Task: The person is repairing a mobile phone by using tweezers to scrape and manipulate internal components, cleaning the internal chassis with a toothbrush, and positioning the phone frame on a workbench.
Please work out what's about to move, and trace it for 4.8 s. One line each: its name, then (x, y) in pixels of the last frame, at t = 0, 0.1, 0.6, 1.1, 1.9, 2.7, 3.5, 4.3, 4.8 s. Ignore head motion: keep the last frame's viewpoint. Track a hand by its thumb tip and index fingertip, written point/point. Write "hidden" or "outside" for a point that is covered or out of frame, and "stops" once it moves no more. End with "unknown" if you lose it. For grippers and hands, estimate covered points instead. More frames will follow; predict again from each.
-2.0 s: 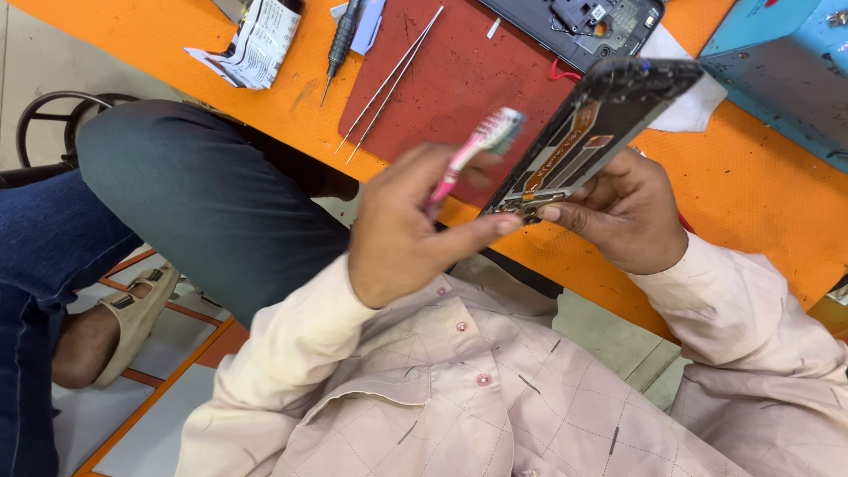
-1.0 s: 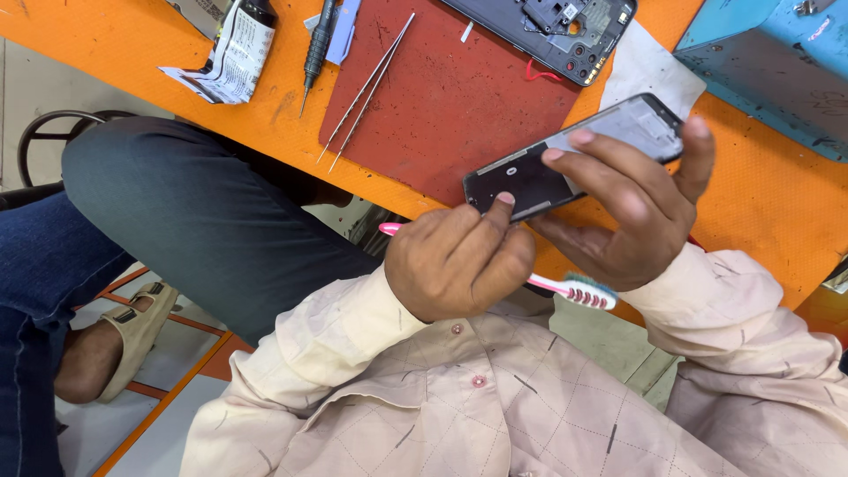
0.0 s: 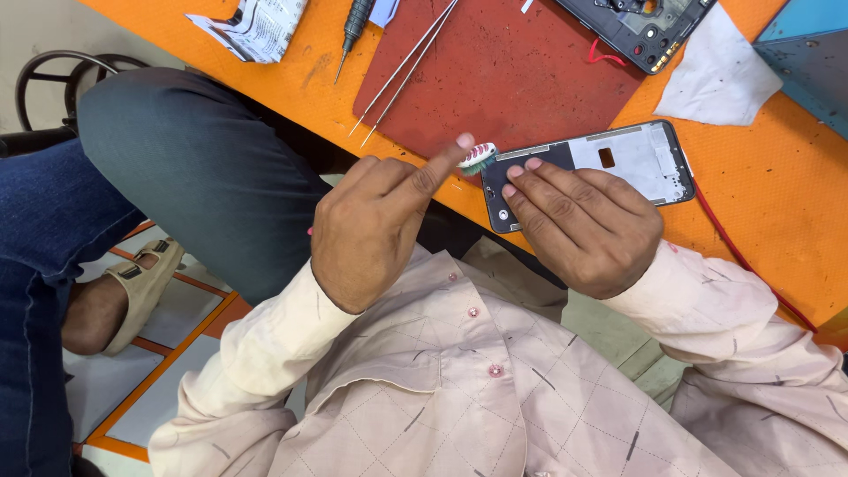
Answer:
phone chassis frame: (586, 172) (587, 170) (585, 171) (585, 169) (582, 174) (546, 162) (550, 161) (541, 162) (541, 163)
pink and white toothbrush: (466, 162) (476, 172) (413, 165) (411, 183) (431, 166) (374, 202) (561, 108) (402, 203) (363, 215)
left hand: (429, 192)/(460, 136) (426, 200)/(468, 155) (427, 182)/(471, 135) (420, 198)/(476, 152) (448, 186)/(513, 142) (377, 213)/(431, 162) (484, 151)/(557, 104) (356, 238)/(414, 197) (378, 219)/(417, 181)
right hand: (529, 199)/(514, 186) (525, 197)/(512, 186) (525, 202)/(511, 185) (524, 202)/(511, 186) (522, 210)/(509, 191) (488, 210)/(474, 195) (496, 219)/(474, 197) (492, 214)/(472, 196) (488, 214)/(471, 195)

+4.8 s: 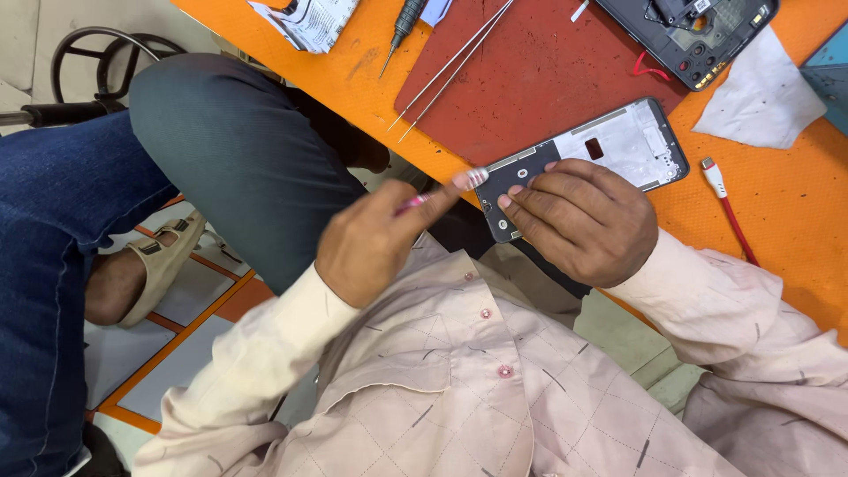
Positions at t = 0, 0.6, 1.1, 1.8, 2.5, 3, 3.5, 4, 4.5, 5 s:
phone chassis frame: (580, 167) (581, 168) (579, 164) (590, 155) (595, 156) (597, 158) stops
pink and white toothbrush: (405, 207) (514, 112) (551, 97) stops
metal tweezers: (454, 66) (454, 66) (465, 41) (452, 61) (402, 206) (410, 188) (409, 151) (414, 154) (445, 176) (424, 128)
left hand: (412, 212)/(456, 177) (511, 141)/(544, 88) (447, 104)/(455, 43) (410, 120)/(414, 66) (455, 159)/(456, 140) (469, 164)/(468, 127) (473, 159)/(465, 127) (475, 158)/(463, 123) (492, 155)/(484, 138) (490, 149)/(480, 127)
right hand: (522, 214)/(508, 195) (522, 218)/(505, 202) (524, 218)/(503, 195) (523, 189)/(518, 173) (527, 192)/(518, 173) stops

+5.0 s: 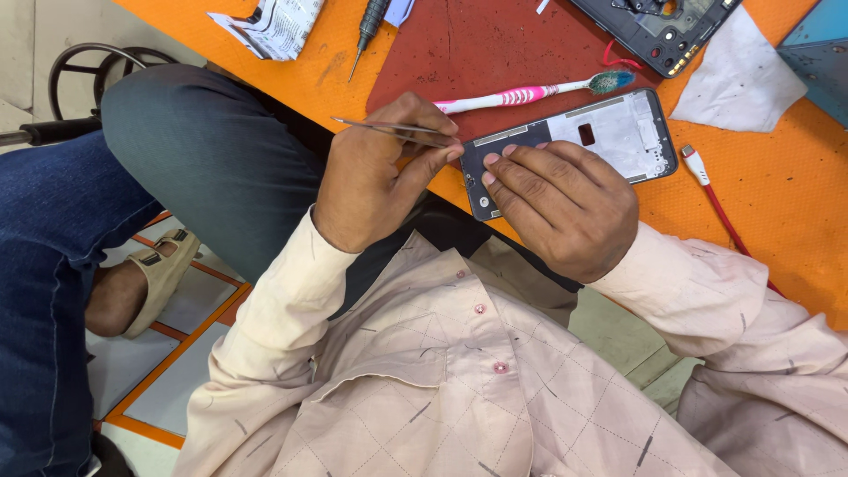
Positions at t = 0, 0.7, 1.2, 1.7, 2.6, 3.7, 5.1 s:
phone chassis frame: (570, 151) (568, 152) (568, 165) (560, 164) (566, 148) (571, 146) (588, 143)
metal tweezers: (394, 131) (379, 120) outside (58, 228) (388, 146) (408, 136) (417, 100)
left hand: (461, 150)/(449, 128) (451, 144)/(432, 118) (39, 174)/(4, 178) (78, 192)/(75, 194) (443, 152)/(424, 124) (457, 142)/(442, 118) (466, 136)/(444, 90)
right hand: (503, 191)/(492, 173) (503, 191)/(495, 172) (506, 190)/(492, 181) (502, 192)/(485, 181) (500, 188)/(489, 169) (504, 189)/(494, 167) (519, 188)/(509, 167)

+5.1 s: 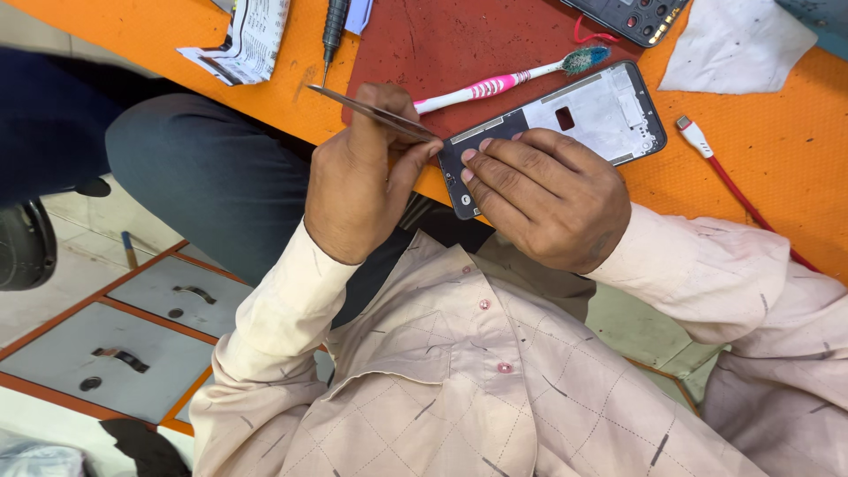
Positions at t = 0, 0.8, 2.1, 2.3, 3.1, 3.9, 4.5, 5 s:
phone chassis frame: (551, 136) (566, 132) (550, 144) (565, 149) (577, 134) (575, 105) (572, 96) (628, 103)
metal tweezers: (375, 114) (384, 110) (411, 120) (439, 113) (471, 90) (466, 61) outside (320, 90)
left hand: (432, 142)/(397, 102) (441, 139)/(406, 86) (443, 145)/(427, 124) (459, 154)/(448, 123) (482, 128)/(470, 100) (507, 82)/(497, 60) (590, 6)/outside (418, 123)/(394, 92)
right hand: (487, 190)/(473, 169) (495, 183)/(484, 166) (496, 192)/(477, 179) (513, 194)/(490, 179) (513, 182)/(497, 169) (519, 177)/(495, 164) (513, 169)/(493, 156) (550, 161)/(542, 158)

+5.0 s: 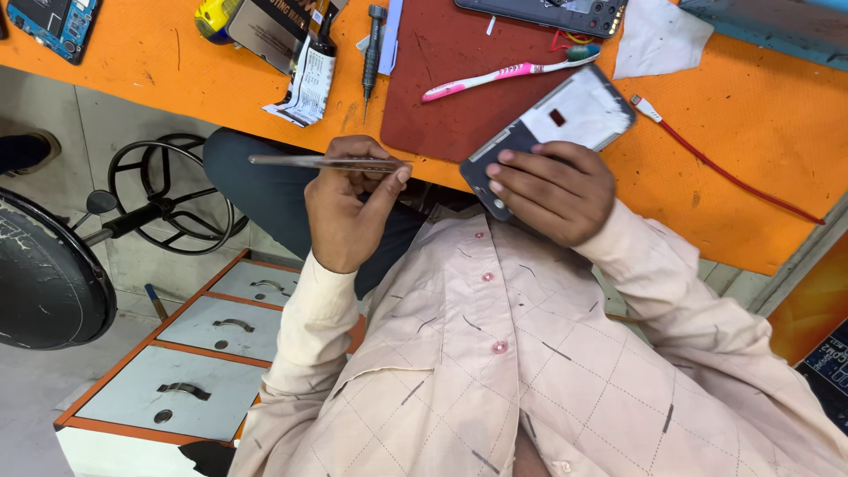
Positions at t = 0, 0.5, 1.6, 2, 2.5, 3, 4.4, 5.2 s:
phone chassis frame: (549, 139) (591, 159) (545, 132) (543, 134) (548, 141) (549, 147) (531, 120) (535, 122)
metal tweezers: (331, 163) (335, 167) (403, 142) (422, 135) (498, 105) (405, 198) (432, 244) (407, 204)
left hand: (405, 173)/(385, 155) (408, 165)/(388, 143) (452, 152)/(440, 131) (461, 145)/(447, 126) (500, 128)/(494, 103) (446, 164)/(430, 157) (447, 185)/(431, 178) (437, 168)/(423, 156)
right hand: (504, 186)/(498, 186) (530, 228)/(528, 230) (497, 176)/(493, 171) (495, 178)/(491, 172) (501, 186)/(486, 176) (505, 181)/(493, 174) (492, 157)/(482, 154) (494, 161)/(484, 156)

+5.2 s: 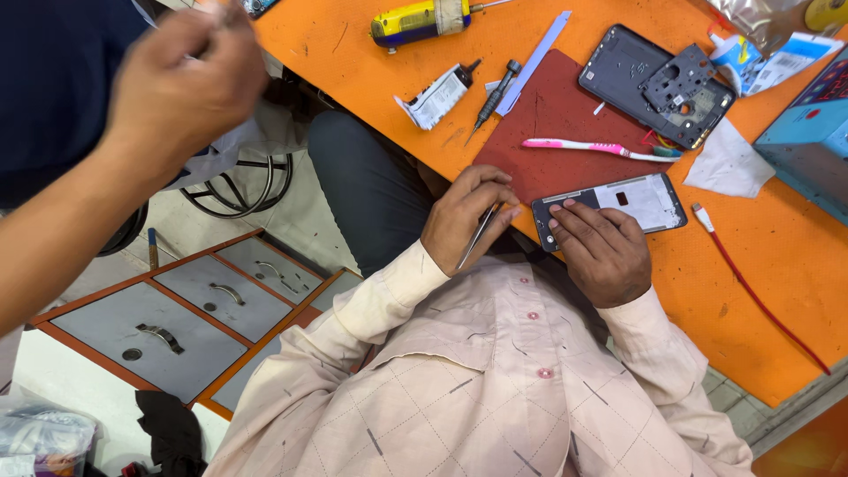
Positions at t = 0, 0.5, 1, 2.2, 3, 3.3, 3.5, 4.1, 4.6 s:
phone chassis frame: (610, 211) (592, 213) (594, 214) (599, 216) stops
metal tweezers: (478, 233) (467, 213) (477, 229) (472, 204) (485, 201) (487, 185) (486, 189) (518, 181) (573, 162)
left hand: (518, 214)/(509, 201) (506, 209)/(501, 201) (512, 218)/(506, 212) (515, 217)/(510, 206) (525, 202)/(517, 182) (523, 203)/(516, 186) (519, 208)/(514, 192) (538, 207)/(533, 188) (582, 194)/(578, 175)
right hand: (562, 228)/(555, 222) (547, 241)/(542, 231) (545, 238)/(543, 231) (549, 240)/(547, 232) (551, 241)/(549, 236) stops

